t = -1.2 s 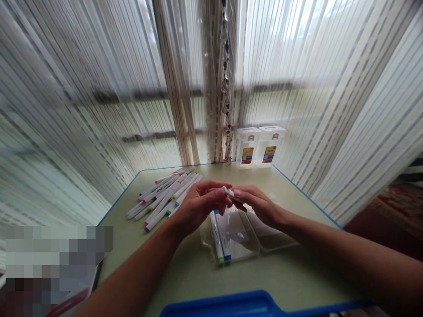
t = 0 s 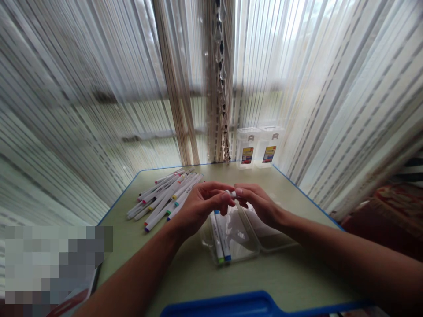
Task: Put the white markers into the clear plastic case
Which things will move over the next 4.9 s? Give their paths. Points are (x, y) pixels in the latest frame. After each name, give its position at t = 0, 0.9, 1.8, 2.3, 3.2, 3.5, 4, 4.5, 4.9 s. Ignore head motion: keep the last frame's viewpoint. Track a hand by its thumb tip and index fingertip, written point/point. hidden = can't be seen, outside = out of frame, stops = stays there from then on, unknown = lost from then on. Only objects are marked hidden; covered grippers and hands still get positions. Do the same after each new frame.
right hand: (237, 190)/(237, 206) (234, 189)/(236, 207) (229, 191)/(234, 203) (228, 195)/(241, 206) (228, 191)/(241, 209) (227, 193)/(240, 208) (226, 195)/(240, 207) (225, 197)/(250, 208) (228, 191)/(242, 209)

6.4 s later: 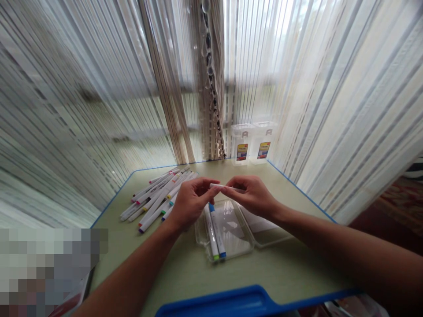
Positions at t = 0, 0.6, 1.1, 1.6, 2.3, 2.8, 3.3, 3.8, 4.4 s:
left hand: (222, 192)/(220, 184) (216, 184)/(222, 178) (219, 189)/(222, 190) (215, 183)/(218, 186) (216, 184)/(218, 188) (213, 185)/(223, 184) (216, 188)/(223, 181) (215, 183)/(220, 187) (222, 191)/(222, 183)
right hand: (221, 189)/(225, 195) (224, 185)/(226, 195) (220, 192)/(231, 201) (220, 193)/(225, 197) (221, 189)/(228, 200) (221, 191)/(230, 202) (222, 187)/(227, 199) (220, 192)/(234, 202) (222, 187)/(227, 198)

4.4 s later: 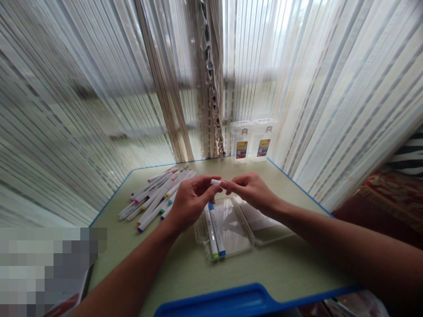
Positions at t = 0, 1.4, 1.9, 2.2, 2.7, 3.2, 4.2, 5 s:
left hand: (221, 189)/(222, 181) (218, 187)/(222, 185) (217, 188)/(227, 182) (217, 189)/(227, 182) (221, 187)/(226, 186) (216, 183)/(220, 184) (220, 186)/(219, 180) (214, 181)/(218, 184)
right hand: (221, 185)/(226, 196) (220, 192)/(237, 201) (219, 192)/(242, 203) (220, 191)/(236, 205) (220, 188)/(225, 201) (219, 190)/(227, 201) (221, 185)/(223, 196) (221, 187)/(228, 200)

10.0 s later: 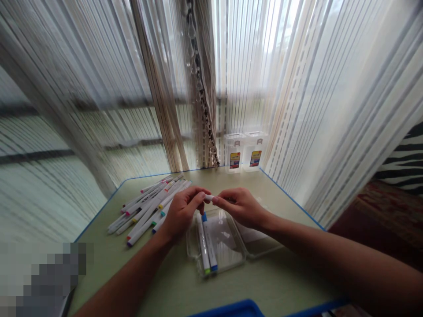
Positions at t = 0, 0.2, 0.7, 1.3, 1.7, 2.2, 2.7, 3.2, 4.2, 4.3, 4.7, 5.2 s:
white marker: (211, 198) (212, 198) (212, 198) (212, 198) (212, 199) (212, 200) (212, 198) (212, 205) (220, 207) stops
left hand: (207, 193)/(211, 195) (207, 194)/(212, 195) (207, 194)/(211, 195) (207, 194)/(212, 195) (208, 194)/(212, 195) (204, 196)/(213, 196) (202, 197)/(211, 194) (196, 206)/(205, 201) (203, 212)/(210, 208) (203, 213)/(210, 207) (203, 214)/(211, 207) (206, 218)/(210, 208)
right hand: (213, 200)/(219, 212) (214, 200)/(219, 212) (214, 200)/(220, 212) (214, 200)/(220, 212) (214, 200)/(220, 212) (214, 200)/(216, 212) (217, 199)/(216, 203) (220, 203)/(219, 208) (225, 203)/(225, 211) stops

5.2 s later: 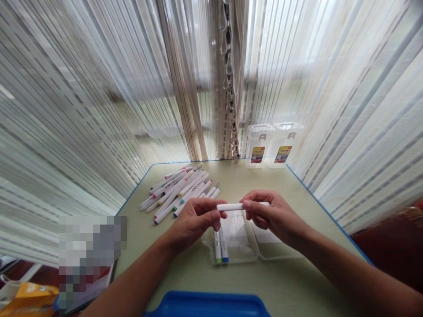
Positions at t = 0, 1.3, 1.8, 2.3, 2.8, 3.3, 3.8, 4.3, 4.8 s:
white marker: (236, 206) (235, 209) (236, 211) (233, 209) (232, 213) (230, 213) (231, 214) (231, 212) (229, 210)
left hand: (222, 216)/(226, 205) (227, 216)/(225, 209) (224, 209)/(225, 210) (228, 217)/(228, 208) (229, 215)/(225, 216) (230, 217)/(233, 215) (228, 216)/(231, 213) (223, 209)/(226, 209) (216, 204)/(220, 203)
right hand: (243, 205)/(243, 208) (238, 215)/(237, 209) (238, 216)/(237, 212) (237, 212)/(235, 213) (234, 218)/(235, 216) (232, 217)/(236, 223) (233, 216)/(233, 222) (234, 216)/(231, 218) (236, 212)/(229, 213)

